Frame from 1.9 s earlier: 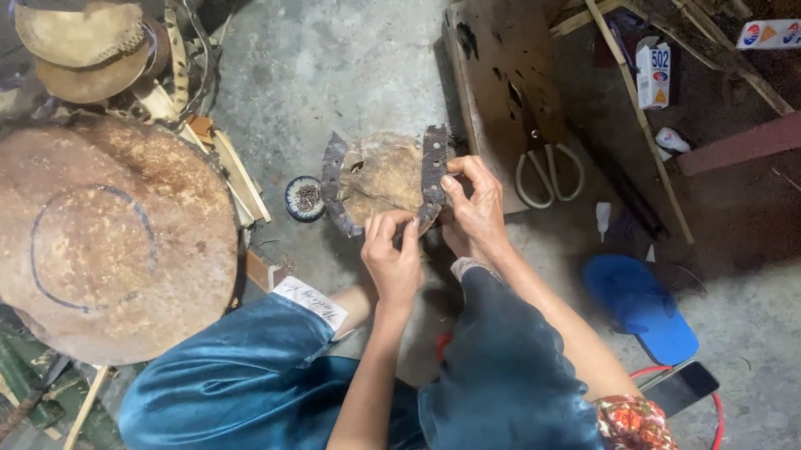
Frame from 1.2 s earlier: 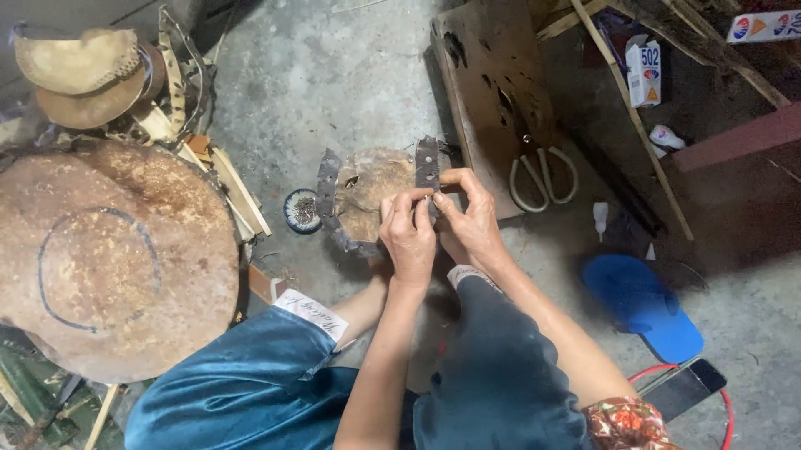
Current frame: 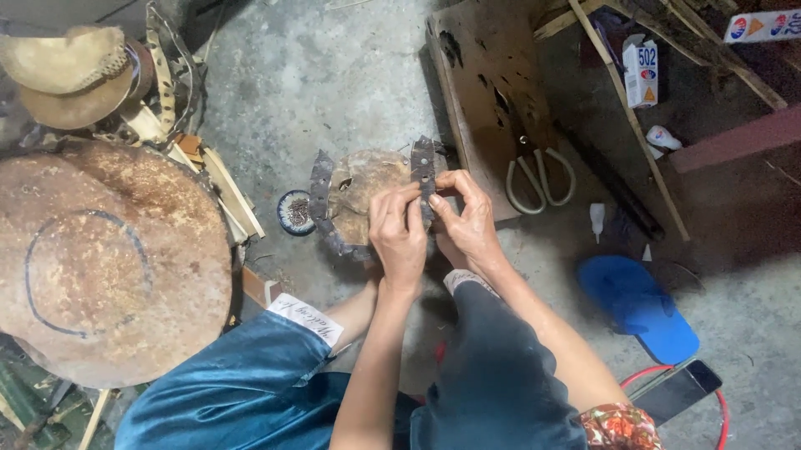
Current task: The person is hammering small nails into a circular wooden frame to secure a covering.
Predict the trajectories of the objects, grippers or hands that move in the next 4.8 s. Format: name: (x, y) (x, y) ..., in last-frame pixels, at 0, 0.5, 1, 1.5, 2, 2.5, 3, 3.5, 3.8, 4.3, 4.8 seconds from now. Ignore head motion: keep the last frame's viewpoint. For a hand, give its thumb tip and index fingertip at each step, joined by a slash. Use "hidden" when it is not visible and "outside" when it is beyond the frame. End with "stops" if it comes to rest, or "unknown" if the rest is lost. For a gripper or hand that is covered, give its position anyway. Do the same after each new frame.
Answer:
dark perforated strip: (423, 184) (423, 183) (421, 182) (419, 186) (420, 186) (421, 186) (423, 186) (421, 171) stops
left hand: (419, 195)/(422, 193) (405, 195)/(403, 188) (398, 202)/(398, 200) (395, 202)/(398, 198) (409, 205)/(407, 200) (416, 180)/(418, 176) (419, 178)/(423, 178) (424, 184)/(424, 183) stops
right hand: (426, 197)/(434, 189) (426, 197)/(434, 190) (425, 197)/(432, 189) (425, 198)/(433, 189) (427, 196)/(432, 186) (426, 197)/(430, 186) (426, 197)/(432, 187) (429, 200)/(434, 187) (429, 197)/(433, 185) (430, 200)/(434, 189) (423, 181)/(442, 195)

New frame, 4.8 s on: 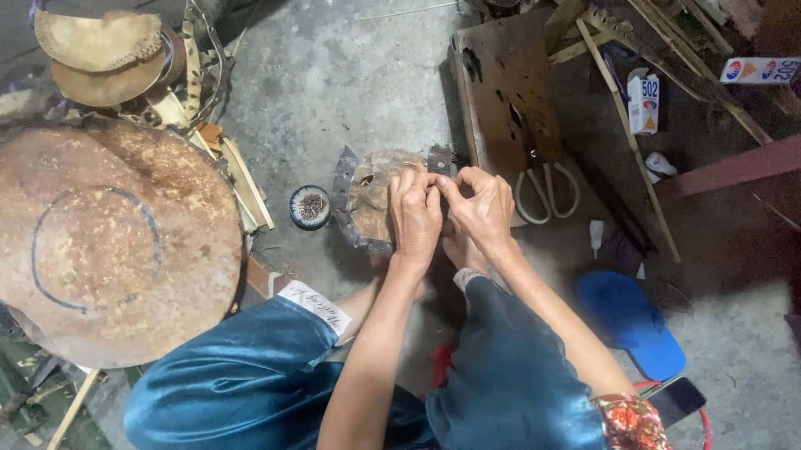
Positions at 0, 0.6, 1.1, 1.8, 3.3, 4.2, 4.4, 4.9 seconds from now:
claw hammer with dark handle: (605, 194) (600, 186) (619, 174) (503, 209) (506, 210) (497, 204) (500, 206) (534, 220)
left hand: (439, 187)/(441, 185) (442, 186)/(441, 184) (443, 187)/(441, 185) (441, 184)/(437, 183) (453, 197)/(437, 177) (450, 194)/(438, 183) (452, 194)/(438, 182) (451, 194)/(425, 159)
right hand: (439, 180)/(455, 196) (598, 193)/(603, 168) (618, 198)/(629, 192) (496, 222)/(494, 179) (496, 218)/(505, 181) (486, 211)/(492, 172) (488, 212)/(494, 174) (522, 230)/(534, 196)

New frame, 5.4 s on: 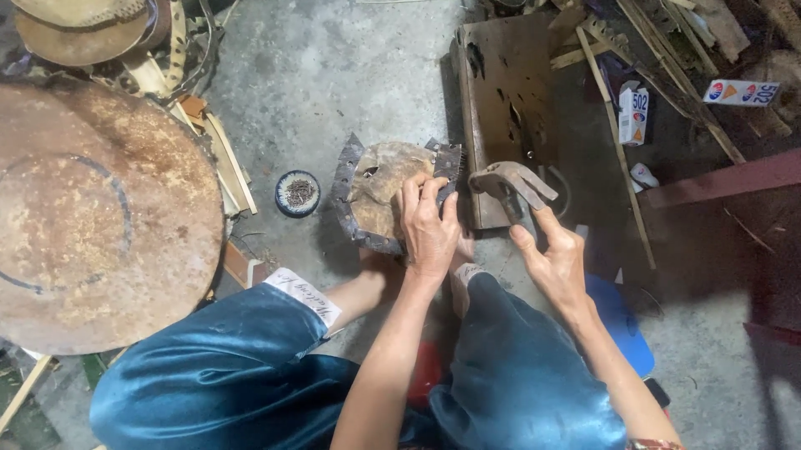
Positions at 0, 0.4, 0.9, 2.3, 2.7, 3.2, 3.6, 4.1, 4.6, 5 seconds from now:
claw hammer with dark handle: (521, 215) (514, 218) (508, 204) (504, 208) (533, 213) (527, 205) (517, 206) (501, 204) stops
left hand: (457, 193)/(448, 181) (459, 195)/(447, 185) (454, 202)/(445, 189) (453, 205)/(444, 190) (452, 207)/(445, 186) (456, 207)/(432, 170) (456, 207)/(438, 163) (455, 207)/(444, 173) (454, 205)/(431, 173) (455, 204)/(434, 170)
right hand: (510, 228)/(520, 197) (500, 227)/(510, 197) (500, 215)/(507, 175) (505, 217)/(499, 186) (532, 225)/(534, 188) (526, 215)/(528, 185) (517, 210)/(521, 183) (494, 211)/(503, 177) (489, 216)/(502, 184) (493, 213)/(505, 184)

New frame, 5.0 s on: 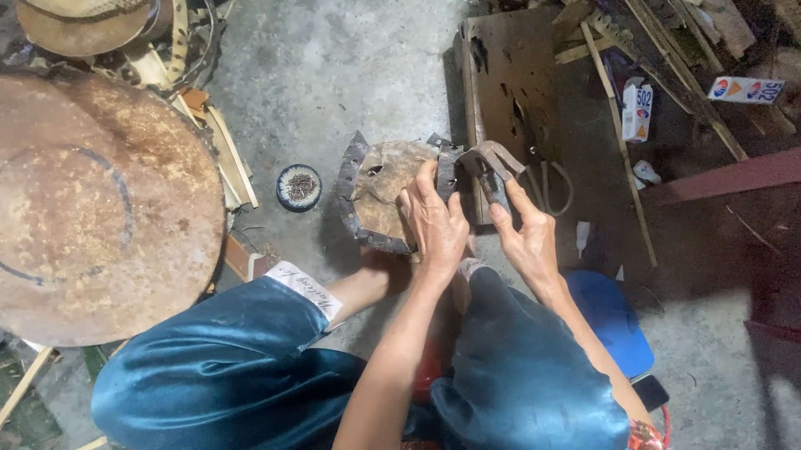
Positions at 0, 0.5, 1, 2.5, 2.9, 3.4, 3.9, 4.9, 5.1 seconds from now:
claw hammer with dark handle: (498, 199) (497, 199) (494, 198) (498, 197) (492, 197) (513, 195) (513, 208) (524, 209) (531, 226)
left hand: (456, 198)/(436, 164) (453, 195)/(447, 172) (452, 201)/(448, 183) (447, 214)/(443, 188) (445, 214)/(441, 195) (445, 207)/(445, 185) (450, 212)/(443, 187) (443, 215)/(442, 180) (449, 215)/(453, 177)
right hand: (494, 208)/(506, 178) (489, 208)/(498, 173) (488, 208)/(496, 172) (491, 211)/(497, 172) (482, 213)/(489, 173) (502, 212)/(514, 168) (500, 222)/(512, 184) (518, 224)/(527, 185) (527, 241)/(534, 207)

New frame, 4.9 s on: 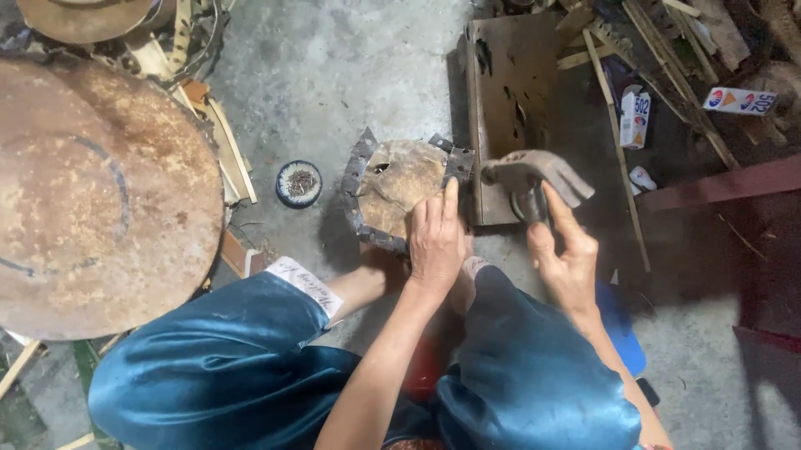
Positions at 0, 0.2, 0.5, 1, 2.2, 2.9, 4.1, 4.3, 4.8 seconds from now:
claw hammer with dark handle: (537, 212) (542, 229) (535, 224) (498, 216) (567, 221) (558, 210) stops
left hand: (453, 216)/(454, 181) (458, 216)/(465, 179) (456, 213)/(464, 181) (455, 220)/(453, 203) (465, 213)/(473, 182) (472, 210)/(452, 179) (472, 206)/(450, 187) (472, 208)/(448, 188) (466, 218)/(453, 189)
right hand: (532, 227)/(542, 188) (539, 244)/(545, 211) (533, 241)/(542, 207) (496, 227)/(497, 198) (565, 229)/(581, 204) (532, 199)/(545, 176) (469, 171)/(471, 158) (467, 170)/(467, 157) (461, 175)/(459, 171)

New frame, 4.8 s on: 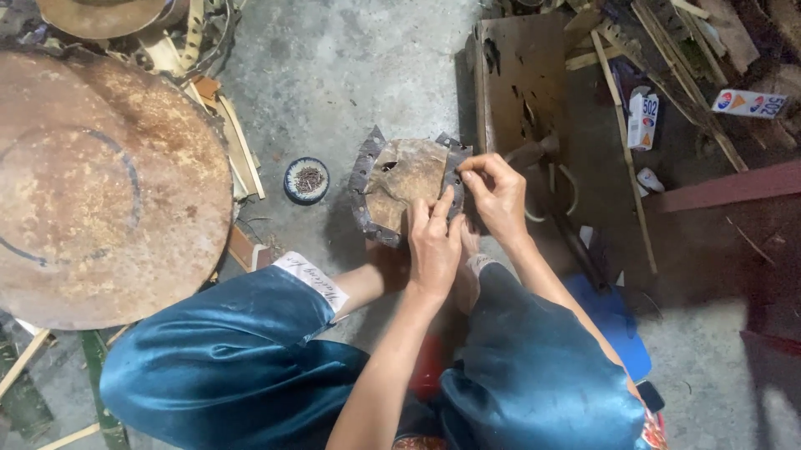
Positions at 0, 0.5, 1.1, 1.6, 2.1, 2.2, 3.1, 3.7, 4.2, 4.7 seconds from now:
left hand: (466, 217)/(454, 188) (463, 219)/(455, 188) (465, 221)/(449, 191) (458, 231)/(444, 219) (450, 221)/(443, 220) (449, 222)/(443, 219) (460, 224)/(455, 190) (448, 215)/(454, 180) stops
right hand: (463, 175)/(461, 171) (460, 175)/(463, 178) (464, 179)/(468, 169) (460, 181)/(467, 179) (459, 180)/(460, 174) (456, 182)/(459, 175) (489, 193)/(483, 184) (468, 224)/(473, 181) (458, 231)/(457, 189) (457, 237)/(449, 201)

